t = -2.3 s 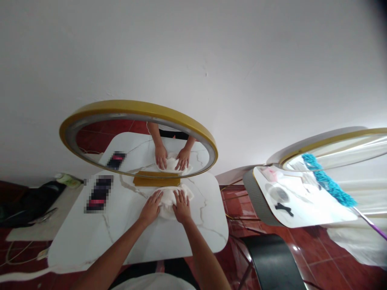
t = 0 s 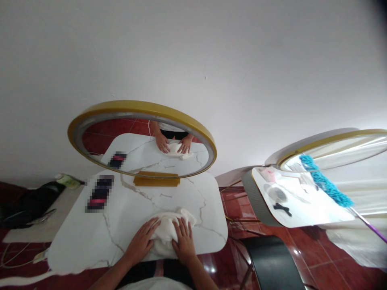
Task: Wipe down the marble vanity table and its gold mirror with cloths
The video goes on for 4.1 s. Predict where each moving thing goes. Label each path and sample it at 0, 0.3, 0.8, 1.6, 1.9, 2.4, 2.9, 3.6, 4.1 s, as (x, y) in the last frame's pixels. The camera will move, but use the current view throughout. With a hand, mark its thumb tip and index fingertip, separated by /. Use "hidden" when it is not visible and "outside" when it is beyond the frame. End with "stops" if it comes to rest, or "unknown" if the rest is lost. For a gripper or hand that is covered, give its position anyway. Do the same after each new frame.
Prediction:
white cloth: (167, 230) (169, 206) (169, 219) (169, 212) (169, 203) (154, 205) (146, 213) (140, 237) (146, 204)
left hand: (151, 239)/(161, 222) (156, 213)/(163, 199) (152, 228)/(161, 212) (154, 220)/(162, 206) (154, 208)/(163, 195) (137, 212)/(147, 198) (129, 219)/(140, 204) (122, 245)/(134, 227) (132, 209)/(140, 196)
right hand: (176, 239)/(174, 221) (176, 212)/(176, 198) (175, 227)/(175, 211) (175, 219)/(175, 204) (176, 207)/(175, 193) (161, 209)/(161, 196) (154, 217)/(154, 202) (147, 244)/(149, 224) (152, 207)/(154, 194)

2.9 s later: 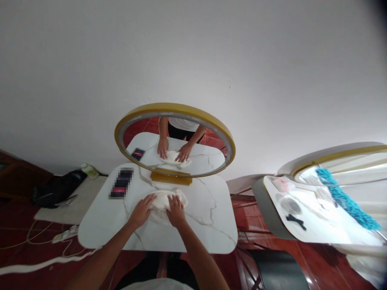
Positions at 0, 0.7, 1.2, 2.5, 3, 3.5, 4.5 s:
white cloth: (161, 205) (156, 226) (161, 198) (159, 205) (160, 203) (156, 226) (159, 207)
left hand: (146, 210)/(156, 197) (139, 232)/(150, 217) (149, 201)/(156, 190) (146, 211)/(154, 198) (147, 209)/(154, 196) (140, 231)/(150, 217) (146, 213)/(154, 200)
right hand: (168, 210)/(169, 196) (162, 234)/(164, 216) (167, 201)/(169, 190) (163, 213)/(167, 197) (164, 210)/(167, 195) (162, 236)/(164, 216) (163, 215)/(167, 199)

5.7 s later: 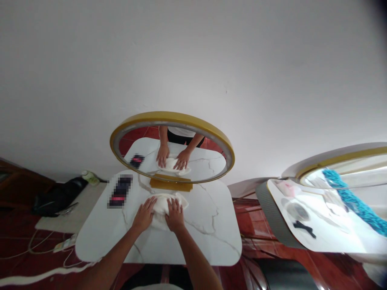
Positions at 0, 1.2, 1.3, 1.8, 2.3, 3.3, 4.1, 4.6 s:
white cloth: (161, 209) (144, 225) (142, 223) (138, 200) (133, 212) (137, 200) (137, 219) (139, 202)
left hand: (149, 212)/(156, 199) (147, 220)/(145, 206) (145, 216)/(144, 203) (143, 197)/(143, 185) (140, 211)/(142, 196) (143, 198)/(144, 186) (139, 215)/(141, 201) (142, 198)/(143, 187)
right hand: (165, 214)/(169, 199) (148, 262)/(149, 234) (144, 256)/(146, 229) (134, 226)/(140, 206) (133, 245)/(137, 221) (134, 221)/(143, 201) (133, 235)/(142, 206) (136, 212)/(144, 191)

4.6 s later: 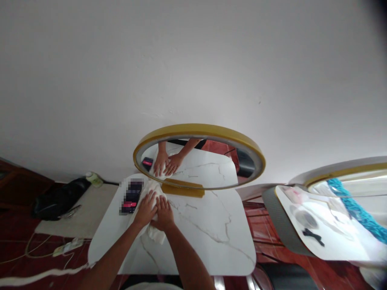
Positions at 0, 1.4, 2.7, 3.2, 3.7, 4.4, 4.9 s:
white cloth: (153, 209) (154, 210) (154, 213) (153, 217) (152, 236) (154, 208) (161, 232)
left hand: (155, 205)/(157, 193) (155, 204)/(156, 192) (155, 206)/(157, 194) (155, 212)/(157, 198) (154, 234)/(156, 218) (157, 204)/(157, 192) (158, 226)/(161, 213)
right hand: (151, 220)/(158, 198) (151, 221)/(158, 199) (152, 223)/(158, 202) (153, 228)/(159, 206) (153, 255)/(158, 227) (155, 217)/(159, 199) (172, 235)/(169, 216)

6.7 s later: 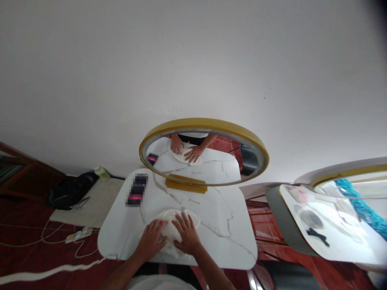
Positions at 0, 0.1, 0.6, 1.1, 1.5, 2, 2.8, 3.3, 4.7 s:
white cloth: (171, 231) (166, 230) (140, 229) (173, 234) (182, 231) (182, 210) (212, 215) (209, 206) (211, 212)
left hand: (163, 236)/(166, 222) (158, 236)/(161, 221) (134, 235)/(136, 222) (166, 238)/(169, 224) (171, 236)/(179, 224) (173, 212)/(181, 202) (176, 196)/(180, 186) stops
right hand: (174, 244)/(173, 221) (168, 243)/(168, 220) (143, 242)/(144, 219) (178, 247)/(176, 223) (184, 252)/(185, 225) (181, 222)/(186, 200) (211, 204)/(214, 193) (204, 194)/(207, 184) (206, 201)/(206, 189)

